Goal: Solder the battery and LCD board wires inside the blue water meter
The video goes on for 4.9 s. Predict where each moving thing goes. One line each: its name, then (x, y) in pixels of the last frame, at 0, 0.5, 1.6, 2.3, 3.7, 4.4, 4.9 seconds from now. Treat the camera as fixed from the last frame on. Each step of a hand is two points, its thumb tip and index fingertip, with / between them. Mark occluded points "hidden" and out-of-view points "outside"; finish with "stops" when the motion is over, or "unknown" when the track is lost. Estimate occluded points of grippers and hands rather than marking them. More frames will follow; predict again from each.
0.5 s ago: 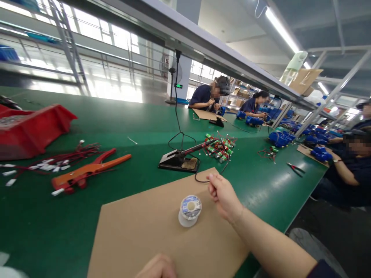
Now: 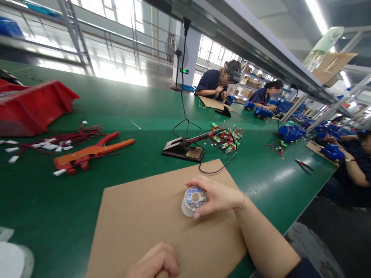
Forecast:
white solder wire spool with blue label: (194, 201) (191, 216) (182, 240) (181, 229) (173, 240) (171, 254) (180, 272)
right hand: (197, 223)/(187, 186) (186, 246)/(180, 204) (171, 274)/(168, 225) (168, 266)/(172, 213) (180, 253)/(167, 222) (181, 264)/(158, 245) (176, 261)/(165, 249)

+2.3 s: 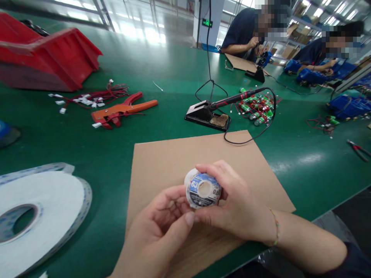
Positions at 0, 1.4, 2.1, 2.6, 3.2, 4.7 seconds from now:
white solder wire spool with blue label: (203, 189) (196, 197) (193, 209) (203, 227) (206, 220) (193, 192)
left hand: (198, 211)/(195, 195) (179, 198)/(181, 215) (183, 205)/(172, 235) (197, 208)/(179, 236) (195, 208)/(186, 232) unknown
right hand: (191, 218)/(194, 173) (203, 211)/(189, 181) (204, 221)/(181, 201) (200, 219)/(188, 205) (211, 177)/(210, 182) (207, 194)/(208, 200)

